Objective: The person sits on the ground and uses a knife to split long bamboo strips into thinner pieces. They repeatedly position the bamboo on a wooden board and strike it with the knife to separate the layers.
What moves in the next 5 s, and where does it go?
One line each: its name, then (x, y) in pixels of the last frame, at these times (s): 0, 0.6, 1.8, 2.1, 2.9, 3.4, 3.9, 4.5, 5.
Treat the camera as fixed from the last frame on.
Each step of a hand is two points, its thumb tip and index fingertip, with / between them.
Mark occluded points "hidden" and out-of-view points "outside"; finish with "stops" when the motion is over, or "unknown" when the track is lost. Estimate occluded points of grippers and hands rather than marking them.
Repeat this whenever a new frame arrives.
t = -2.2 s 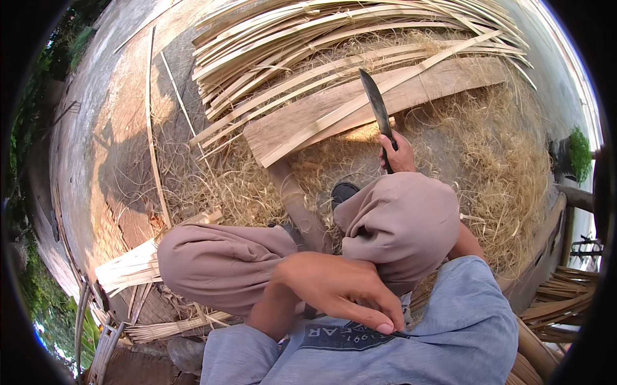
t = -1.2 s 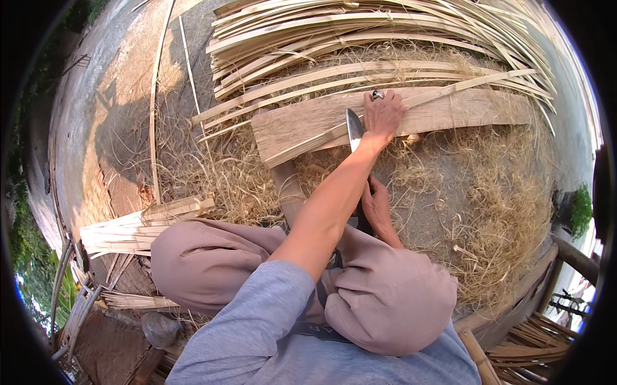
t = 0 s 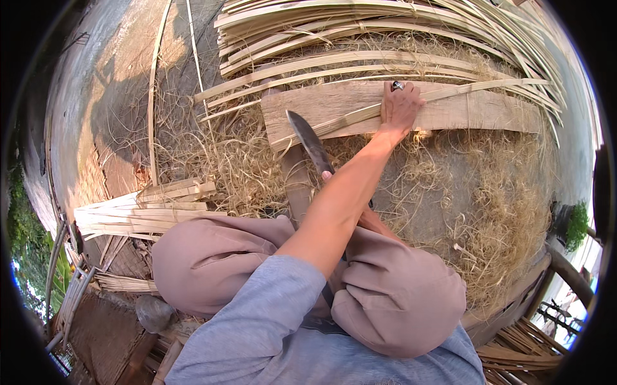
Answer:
large knife with black handle: (318, 157) (315, 160) (361, 127) (347, 141) (312, 176) (300, 199) (448, 173) (351, 151) (440, 133)
long bamboo strip: (422, 97) (420, 98) (420, 94) (423, 96) (425, 107) (428, 95) (428, 102) (431, 105) (418, 110)
left hand: (422, 104)/(416, 101) (428, 102)/(416, 93) (433, 99)/(426, 98) (432, 98)/(424, 102) (430, 114)/(426, 101) (429, 109)/(425, 96) (345, 95)/(331, 93) (325, 144)/(314, 158) (306, 154)/(294, 167)
right hand: (321, 186)/(324, 178) (323, 191)/(326, 184) (340, 182)/(340, 181) (338, 183)/(339, 181) (329, 190)/(332, 185) (331, 185)/(335, 178) (439, 180)/(434, 180) (368, 168)/(384, 176) (434, 146)/(437, 163)

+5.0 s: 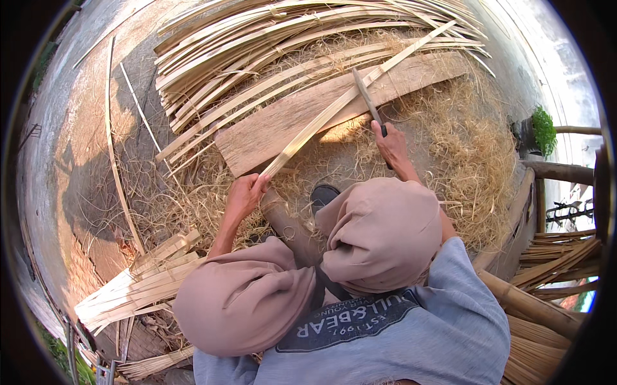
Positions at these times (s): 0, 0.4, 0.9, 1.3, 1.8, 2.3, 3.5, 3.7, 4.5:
large knife with black handle: (373, 110) (415, 100) (339, 126) (336, 127) (362, 114) (337, 144) (366, 119) (310, 162) (406, 95)
long bamboo strip: (345, 99) (350, 104) (345, 102) (343, 104) (340, 109) (341, 110) (322, 131) (322, 126) (326, 119)
left hand: (267, 176)/(261, 192) (238, 214)/(236, 230) (255, 191)/(252, 210) (245, 207)/(242, 224) (238, 221)/(236, 236) (243, 219)/(239, 232) (265, 174)/(259, 165) (275, 187)/(269, 174) (216, 242)/(207, 223)
right hand: (373, 123)/(383, 136) (413, 107)/(415, 127) (346, 147)/(361, 152) (346, 143)/(361, 148) (362, 136)/(374, 146) (356, 144)/(368, 153) (365, 135)/(370, 152) (321, 179)/(334, 186) (403, 101)/(409, 121)

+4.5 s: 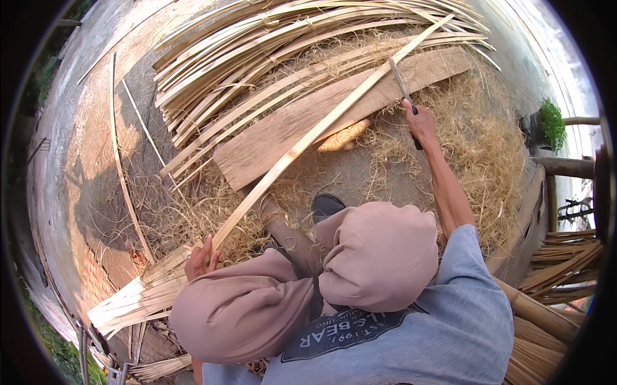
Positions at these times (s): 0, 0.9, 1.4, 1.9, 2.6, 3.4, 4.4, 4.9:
large knife with black handle: (405, 94) (403, 99) (354, 114) (433, 89) (342, 122) (338, 146) (340, 124) (306, 163)
long bamboo strip: (322, 126) (327, 122) (324, 129) (328, 125) (323, 131) (314, 143) (307, 140) (285, 164)
left hand: (221, 252)/(211, 234) (224, 247)/(213, 230) (254, 214)/(250, 220) (249, 217)/(242, 226) (257, 214)/(250, 198) (258, 211)/(253, 203) (237, 224)/(239, 232) (244, 222)/(238, 222)
right hand: (403, 101)/(410, 122) (398, 107)/(406, 125) (359, 135)/(374, 144) (420, 93)/(421, 116) (354, 141)/(367, 153) (356, 155)/(370, 164) (356, 143)/(369, 156) (324, 168)/(344, 171)

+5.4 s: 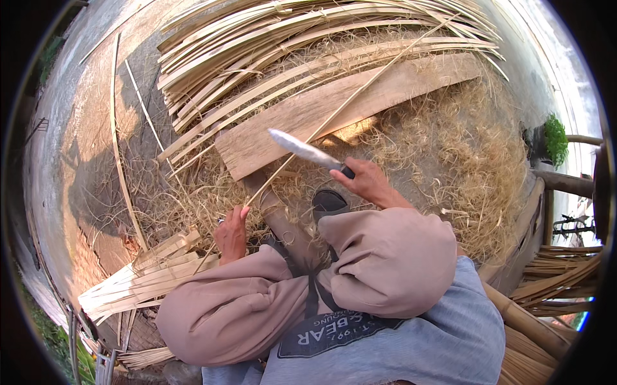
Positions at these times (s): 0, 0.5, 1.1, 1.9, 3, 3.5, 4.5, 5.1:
large knife with black handle: (318, 157) (322, 154) (385, 106) (331, 143) (302, 174) (348, 129) (363, 111) (364, 120)
long bamboo strip: (294, 156) (302, 156) (298, 152) (297, 155) (275, 178) (287, 166) (275, 172) (275, 176)
left hand: (245, 210)/(236, 211) (256, 200)/(256, 218) (215, 232)/(212, 235) (232, 219)/(228, 234) (265, 192)/(263, 187) (264, 194)/(260, 184) (273, 187)/(261, 192) (264, 193)/(255, 198)
right hand: (340, 161)/(357, 165) (333, 170)/(346, 179) (385, 116)/(395, 134) (351, 149)/(367, 157) (330, 172)/(348, 176) (359, 145)/(373, 157) (391, 126)/(406, 136) (373, 143)/(389, 153)

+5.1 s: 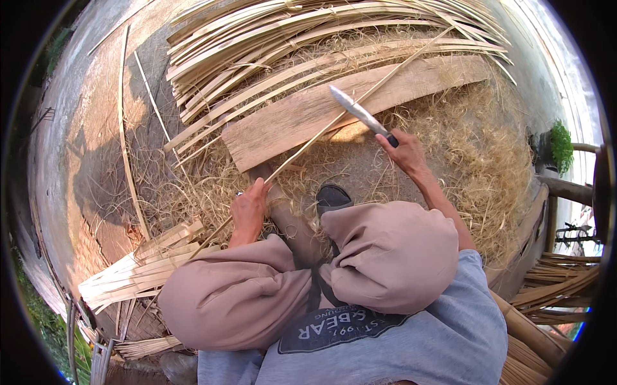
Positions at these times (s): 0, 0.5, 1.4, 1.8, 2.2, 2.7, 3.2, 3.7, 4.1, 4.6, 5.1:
large knife with black handle: (366, 118) (358, 110) (352, 115) (381, 113) (360, 111) (339, 130) (399, 99) (412, 100) (369, 107) (291, 182) (338, 137)
long bamboo strip: (278, 171) (277, 174) (273, 172) (268, 179) (266, 178) (257, 185) (241, 201) (238, 204) (263, 180) (277, 169) (270, 178)
left hand: (266, 187)/(258, 193) (272, 187)/(262, 192) (238, 210)/(236, 217) (245, 197)/(244, 215) (245, 202)/(244, 220) (231, 211)/(226, 232) (200, 243)/(201, 253) (203, 242)/(203, 250) (258, 194)/(250, 184) (264, 192)/(255, 200) (262, 192)/(255, 198)
right hand: (375, 140)/(391, 151) (348, 142)/(364, 151) (354, 132)/(367, 145) (368, 137)/(378, 148) (362, 125)/(374, 142) (361, 134)/(375, 145) (396, 109)/(403, 125) (411, 102)/(413, 124) (378, 125)/(388, 136) (314, 185)/(332, 184) (353, 152)/(369, 161)

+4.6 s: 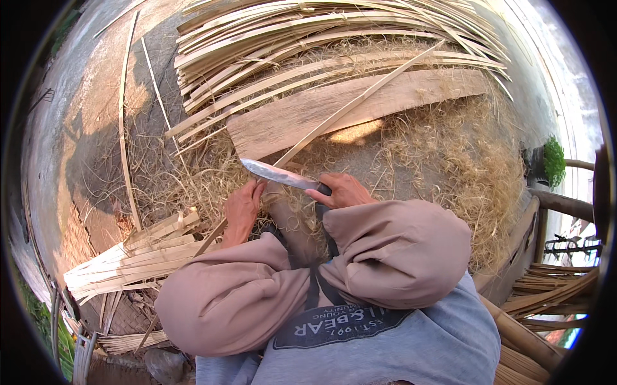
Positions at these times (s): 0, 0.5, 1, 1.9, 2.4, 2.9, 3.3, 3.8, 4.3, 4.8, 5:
large knife with black handle: (291, 179) (340, 137) (343, 125) (379, 115) (386, 105) (401, 107) (300, 174) (368, 111) (287, 186) (376, 105) (371, 116)
long bamboo strip: (277, 166) (269, 174) (267, 173) (273, 169) (260, 181) (250, 192) (266, 171) (252, 180) (254, 186) (260, 182) (254, 189)
left hand: (263, 187)/(253, 195) (261, 187)/(253, 193) (261, 184)/(254, 194) (273, 176)/(267, 168) (230, 216)/(229, 204) (230, 221)/(219, 198) (271, 174)/(267, 165) (246, 188)/(245, 181) (255, 192)/(245, 202) (259, 190)/(247, 203) (246, 202)/(236, 213)
right hand: (315, 183)/(331, 183) (355, 153)/(369, 162) (352, 143)/(366, 154) (368, 135)/(377, 148) (383, 121)/(392, 138) (400, 113)/(406, 131) (321, 181)/(337, 183) (390, 122)/(401, 139) (315, 189)/(331, 187) (380, 124)/(390, 139) (375, 134)/(386, 143)

